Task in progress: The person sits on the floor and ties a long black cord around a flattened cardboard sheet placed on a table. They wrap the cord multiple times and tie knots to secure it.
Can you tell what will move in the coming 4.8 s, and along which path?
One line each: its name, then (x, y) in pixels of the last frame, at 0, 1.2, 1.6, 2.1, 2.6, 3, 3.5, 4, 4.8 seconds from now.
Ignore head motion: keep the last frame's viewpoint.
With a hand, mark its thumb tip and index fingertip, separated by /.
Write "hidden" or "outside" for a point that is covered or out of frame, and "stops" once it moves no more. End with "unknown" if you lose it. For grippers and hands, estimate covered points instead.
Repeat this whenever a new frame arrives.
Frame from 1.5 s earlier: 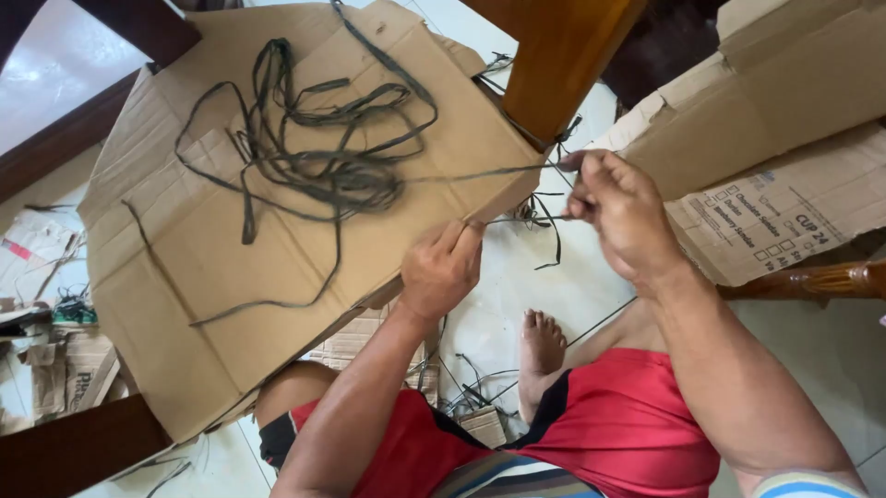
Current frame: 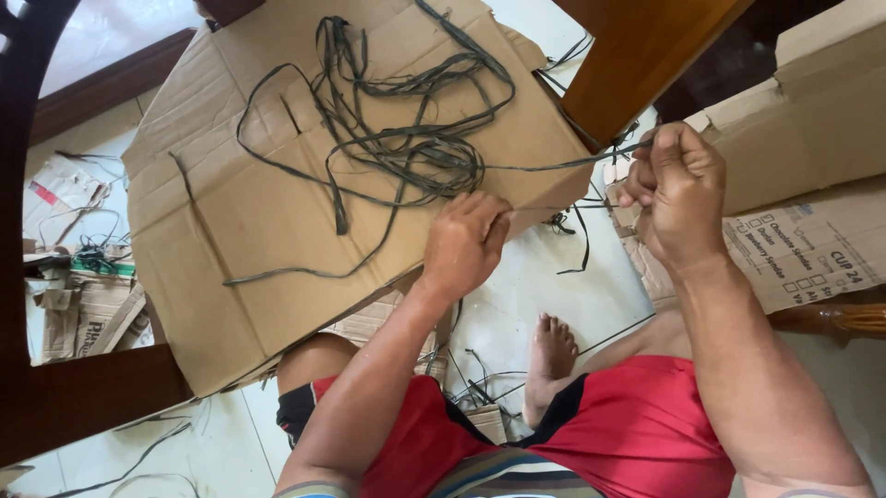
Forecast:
long black cord: (408, 138) (409, 135) (420, 134) (426, 131) (422, 114) (415, 109) (403, 105) stops
left hand: (507, 213)/(507, 216) (496, 209)/(497, 209) (502, 217)/(501, 221) (517, 209)/(511, 214) (480, 172)/(480, 116) (355, 152)/(341, 89) (497, 158)/(493, 147) (453, 118)/(462, 125) (516, 137)/(500, 128)
right hand: (653, 130)/(650, 160) (647, 151)/(644, 168) (652, 155)/(651, 172) (673, 138)/(670, 164) (683, 125)/(664, 146) (678, 130)/(664, 149) (676, 131)/(661, 151) (667, 132)/(653, 151) (651, 137)/(652, 160)

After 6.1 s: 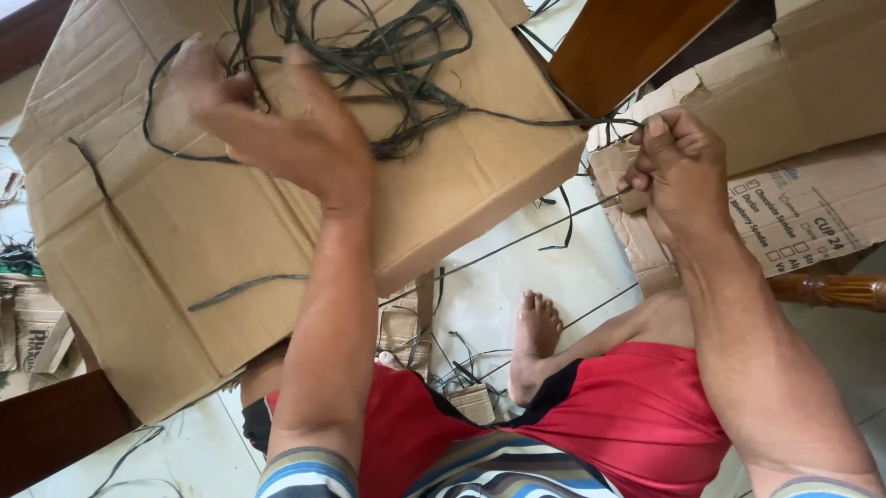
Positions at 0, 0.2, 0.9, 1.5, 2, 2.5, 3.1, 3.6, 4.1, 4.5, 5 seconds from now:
long black cord: (360, 72) (345, 71) (336, 76) (375, 107) (369, 113) (381, 128) (375, 128) (383, 135) (389, 132) (374, 147) (318, 152)
left hand: (316, 61)/(229, 90) (440, 135)/(444, 107) (361, 94)/(321, 95) (340, 102)/(339, 128) (335, 129)/(346, 68) (403, 118)/(359, 153) (361, 95)/(384, 92) (362, 130)/(405, 69) (373, 105)/(389, 85) (394, 129)/(384, 112) (320, 157)/(308, 145)

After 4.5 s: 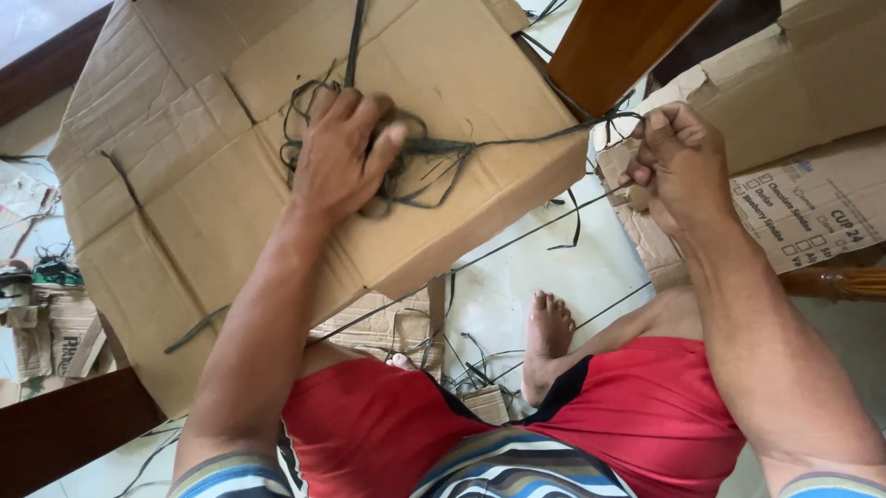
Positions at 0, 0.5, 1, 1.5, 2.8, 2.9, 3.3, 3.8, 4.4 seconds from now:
long black cord: (381, 149) (328, 155) (334, 177) (321, 172) (319, 204) (305, 198) (308, 175) (398, 214) (386, 224)
left hand: (399, 130)/(390, 115) (330, 161)/(319, 149) (363, 198)/(344, 155) (323, 191)/(318, 137) (353, 199)/(330, 209) (342, 182)/(309, 217) (347, 160)/(321, 172) (439, 274)/(412, 167) (372, 236)/(383, 211)
right hand: (644, 117)/(641, 136) (648, 117)/(645, 134) (649, 118)/(646, 133) (650, 112)/(655, 132) (660, 116)/(658, 131) (663, 116)/(661, 128) (675, 111)/(672, 124) (679, 107)/(675, 130) (670, 106)/(665, 127)

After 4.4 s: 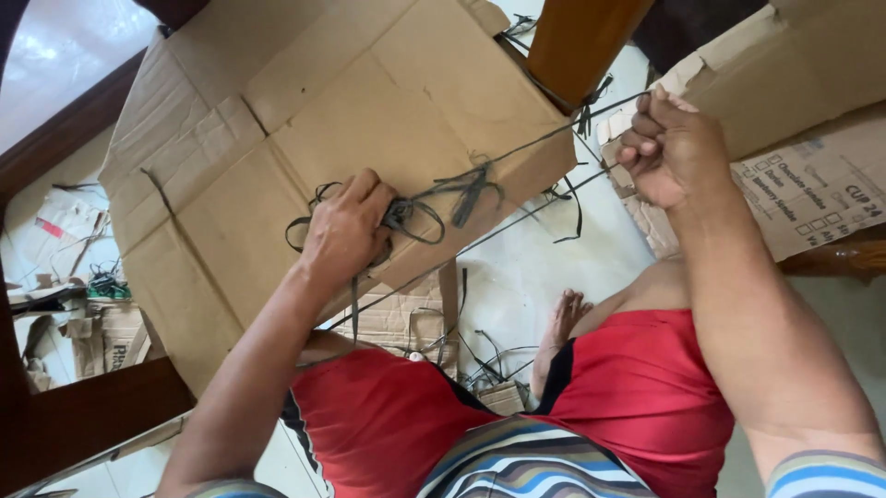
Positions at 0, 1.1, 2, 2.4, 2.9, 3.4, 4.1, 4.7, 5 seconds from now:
long black cord: (388, 216) (630, 113) outside outside outside outside outside (477, 16) (433, 0)
left hand: (376, 229)/(384, 205) (649, 86)/(638, 108) outside outside outside (628, 120)/(610, 110) (456, 67)/(456, 68) (505, 13)/(484, 35) outside
right hand: (651, 86)/(646, 107) (690, 81)/(687, 102) (688, 25)/(678, 1) (650, 25)/outside (616, 5)/(599, 13) outside outside/(527, 3) outside/(484, 3) (525, 61)/(518, 61)

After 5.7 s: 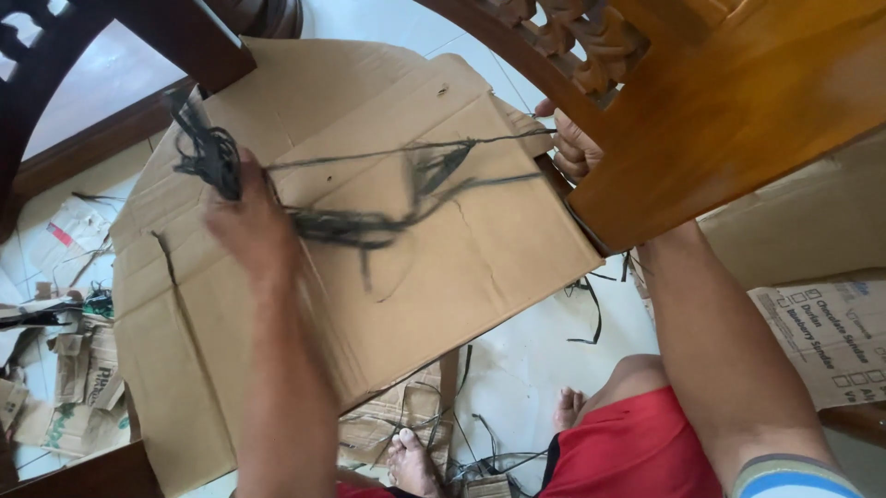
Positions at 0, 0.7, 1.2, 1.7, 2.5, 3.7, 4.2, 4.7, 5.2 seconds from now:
long black cord: (228, 169) (206, 202) (213, 206) (198, 218) (188, 227) (173, 222) (171, 223) (148, 202) (163, 209)
left hand: (241, 153)/(263, 185) (455, 178)/(426, 143) (473, 165)/(469, 160) (441, 174)/(434, 175) (435, 198)/(439, 188) (273, 166)/(262, 188) (263, 155)/(249, 181) (246, 158)/(225, 179) (245, 160)/(225, 186)
right hand: (576, 182)/(570, 176) (617, 186)/(614, 174) (662, 105)/(661, 88) (708, 106)/(709, 84) (498, 239)/(496, 173) (432, 199)/(423, 173) (372, 277)/(363, 238) (246, 286)/(253, 254) (258, 261)/(263, 255)

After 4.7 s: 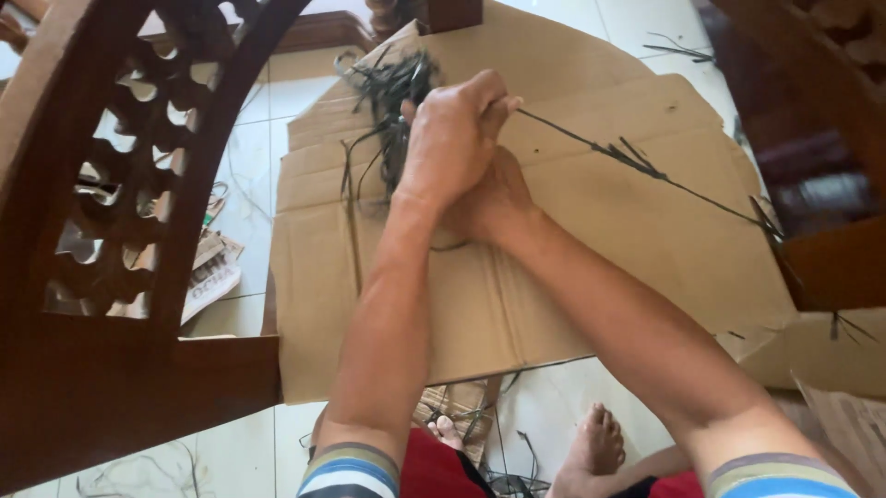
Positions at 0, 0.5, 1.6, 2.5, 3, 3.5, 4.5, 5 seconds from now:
long black cord: (395, 111) (395, 123) (449, 207) (469, 95) (431, 57) (389, 52) (353, 46) (358, 41)
left hand: (516, 101)/(485, 115) (503, 103)/(473, 121) (490, 105)/(461, 126) (471, 117)/(454, 133) (429, 87)/(430, 111) (394, 76)/(402, 93) (379, 59)/(367, 47) (356, 45)/(371, 56)
right hand: (431, 222)/(445, 194) (449, 202)/(450, 199) (503, 254)/(481, 244) (456, 63)/(465, 65) (519, 86)/(520, 63) (512, 144)/(508, 158) (462, 194)/(485, 165) (449, 156)/(459, 132)

